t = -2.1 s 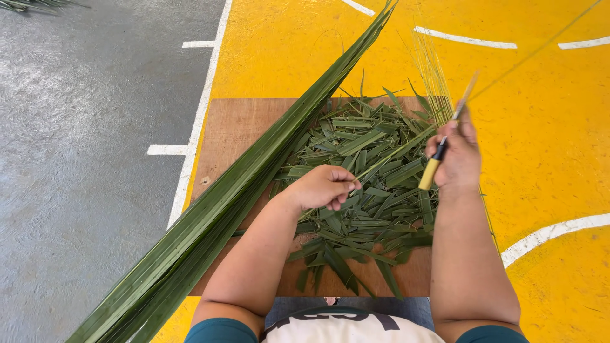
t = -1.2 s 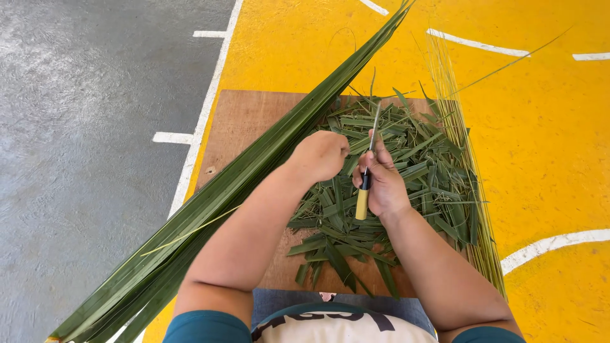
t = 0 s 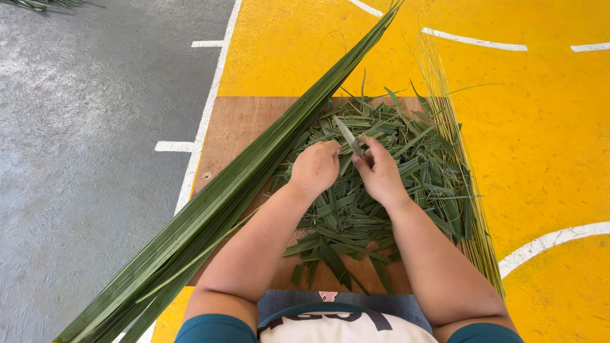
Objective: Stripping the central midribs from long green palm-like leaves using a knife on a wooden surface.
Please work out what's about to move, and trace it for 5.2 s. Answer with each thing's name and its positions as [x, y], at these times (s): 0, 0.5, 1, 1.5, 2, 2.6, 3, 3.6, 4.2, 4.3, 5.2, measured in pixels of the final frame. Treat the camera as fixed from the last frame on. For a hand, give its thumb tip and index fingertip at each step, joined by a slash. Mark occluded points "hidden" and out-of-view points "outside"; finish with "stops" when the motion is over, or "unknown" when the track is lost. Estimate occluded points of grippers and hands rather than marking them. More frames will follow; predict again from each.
yellow-handled knife: [360, 152] [343, 172] [383, 141] [368, 309] [407, 313] [343, 281] [359, 137] [363, 135] [358, 148] [355, 155] [352, 166]
thin leaf midrib: [343, 149] [324, 146] [308, 139] [313, 146] [314, 148] [315, 147] [321, 146] [334, 143] [369, 127] [358, 132] [344, 153]
left hand: [335, 153]/[337, 153] [325, 143]/[327, 150] [294, 130]/[312, 139] [305, 137]/[318, 149] [308, 139]/[319, 150] [310, 138]/[321, 150] [318, 151]/[323, 149] [321, 155]/[329, 145] [322, 145]/[326, 140] [323, 149]/[325, 144] [336, 163]/[337, 154]
right hand: [355, 158]/[359, 139] [342, 180]/[342, 166] [383, 156]/[386, 136] [398, 339]/[370, 342] [439, 338]/[419, 336] [362, 272]/[363, 255] [361, 145]/[359, 138] [367, 138]/[352, 122] [359, 151]/[350, 130] [355, 158]/[347, 138] [349, 174]/[350, 146]

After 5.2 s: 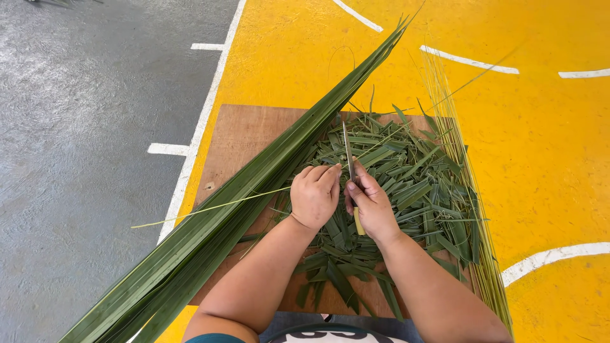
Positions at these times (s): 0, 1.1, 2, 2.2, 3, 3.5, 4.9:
yellow-handled knife: [352, 177] [402, 157] [432, 148] [440, 149] [455, 147] [486, 155] [343, 182]
thin leaf midrib: [345, 164] [357, 165] [341, 155] [342, 151] [284, 139] [235, 144] [336, 161]
left hand: [337, 174]/[339, 165] [344, 174]/[346, 167] [322, 161]/[322, 159] [314, 158]/[316, 156] [273, 143]/[274, 142] [234, 140]/[233, 139] [331, 166]/[332, 158]
right hand: [349, 185]/[350, 157] [398, 158]/[403, 137] [430, 150]/[440, 130] [437, 149]/[446, 133] [450, 147]/[459, 130] [483, 153]/[504, 145] [340, 186]/[337, 158]

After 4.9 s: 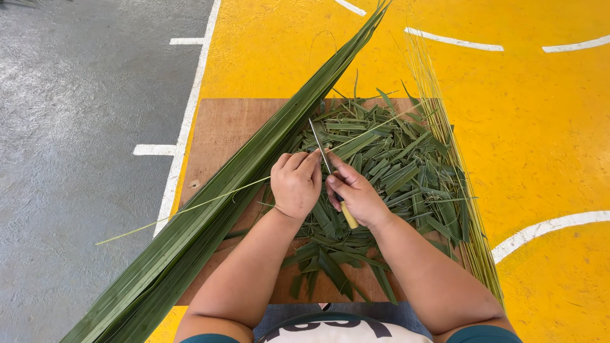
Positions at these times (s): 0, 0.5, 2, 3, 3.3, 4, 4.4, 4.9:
yellow-handled knife: [332, 174] [353, 158] [393, 143] [435, 133] [444, 134] [459, 135] [440, 140] [338, 166]
thin leaf midrib: [322, 154] [324, 154] [321, 152] [298, 141] [277, 134] [239, 129] [242, 136] [322, 151]
left hand: [317, 159]/[318, 151] [319, 157]/[320, 151] [311, 157]/[314, 152] [287, 146]/[290, 141] [266, 140]/[267, 134] [232, 134]/[232, 131] [237, 136]/[239, 136] [314, 155]/[314, 149]
right hand: [328, 179]/[324, 151] [351, 161]/[350, 137] [390, 141]/[393, 121] [436, 129]/[444, 114] [444, 129]/[451, 115] [461, 130]/[470, 120] [444, 129]/[453, 116] [335, 176]/[333, 144]

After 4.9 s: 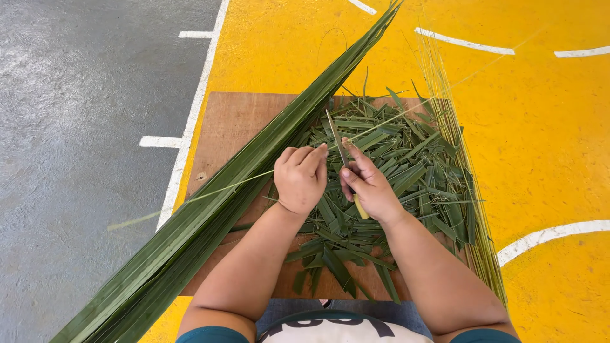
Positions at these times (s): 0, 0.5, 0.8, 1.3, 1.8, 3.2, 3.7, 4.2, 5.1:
yellow-handled knife: [346, 164] [345, 164] [350, 162] [371, 150] [401, 138] [414, 136] [450, 128] [475, 130] [371, 176]
thin leaf midrib: [332, 148] [331, 153] [335, 156] [335, 155] [334, 153] [327, 148] [308, 138] [243, 126] [374, 145]
left hand: [324, 152]/[325, 145] [329, 157]/[331, 147] [332, 159]/[334, 151] [331, 159]/[333, 153] [328, 158]/[330, 153] [314, 150]/[317, 147] [296, 140]/[298, 138] [240, 127]/[242, 123] [323, 155]/[330, 144]
right hand: [343, 174]/[343, 142] [342, 171]/[343, 143] [346, 167]/[347, 145] [367, 154]/[373, 131] [399, 140]/[407, 119] [411, 136]/[417, 116] [451, 127]/[459, 109] [476, 127]/[490, 113] [373, 155]/[382, 133]

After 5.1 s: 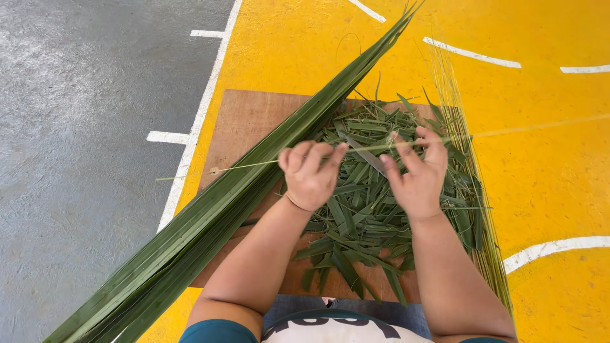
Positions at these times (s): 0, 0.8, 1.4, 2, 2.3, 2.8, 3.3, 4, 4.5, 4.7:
yellow-handled knife: [383, 170] [383, 170] [383, 170] [383, 170] [383, 170] [383, 170] [383, 170] [389, 175] [393, 160] [390, 162]
thin leaf midrib: [386, 147] [401, 186] [324, 147] [518, 40] [492, 96] [473, 171] hidden hidden hidden hidden
left hand: [335, 155]/[343, 144] [394, 220]/[407, 210] [338, 143]/[351, 140] [309, 133]/[304, 124] [322, 144]/[317, 139] [321, 145]/[318, 142] [310, 144]/[305, 139] [285, 150]/[279, 146] [292, 152]/[282, 147] [289, 147]/[284, 148]
right hand: [384, 158]/[394, 136] [388, 160]/[384, 147] [434, 145]/[435, 138] [499, 152]/[508, 125] [516, 182]/[516, 165] [507, 249]/[508, 228] [484, 230]/[492, 207] [396, 188]/[400, 176] [398, 167]/[403, 156] [394, 170]/[399, 158]

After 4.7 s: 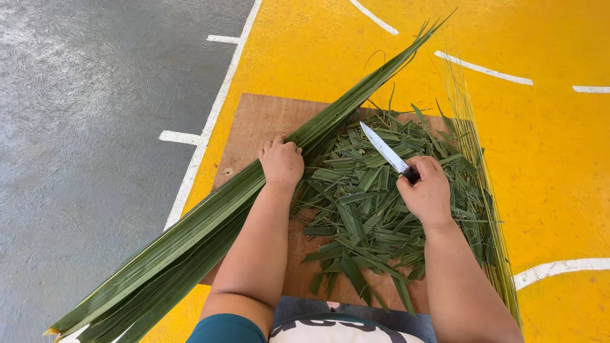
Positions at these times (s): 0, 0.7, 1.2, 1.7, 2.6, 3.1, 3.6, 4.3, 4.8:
yellow-handled knife: [402, 169] [457, 162] [483, 167] [422, 173] [428, 169] [413, 173] [363, 184] [367, 187] [381, 187]
long green palm leaf: [272, 164] [350, 169] [353, 172] [313, 170] [295, 176] [302, 173] [298, 176] [296, 178] [291, 176]
left hand: [299, 150]/[294, 151] [343, 178]/[347, 176] [334, 185]/[336, 174] [336, 177]/[339, 152] [355, 175]/[351, 162] [356, 174]/[353, 170] [340, 164]/[339, 162] [352, 177]/[352, 174] [345, 163]/[344, 162]
right hand: [403, 177]/[409, 166] [435, 160]/[438, 146] [467, 154]/[467, 151] [407, 162]/[408, 161] [419, 158]/[415, 149] [398, 164]/[392, 162] [356, 192]/[356, 167] [358, 189]/[354, 177] [369, 185]/[373, 183]

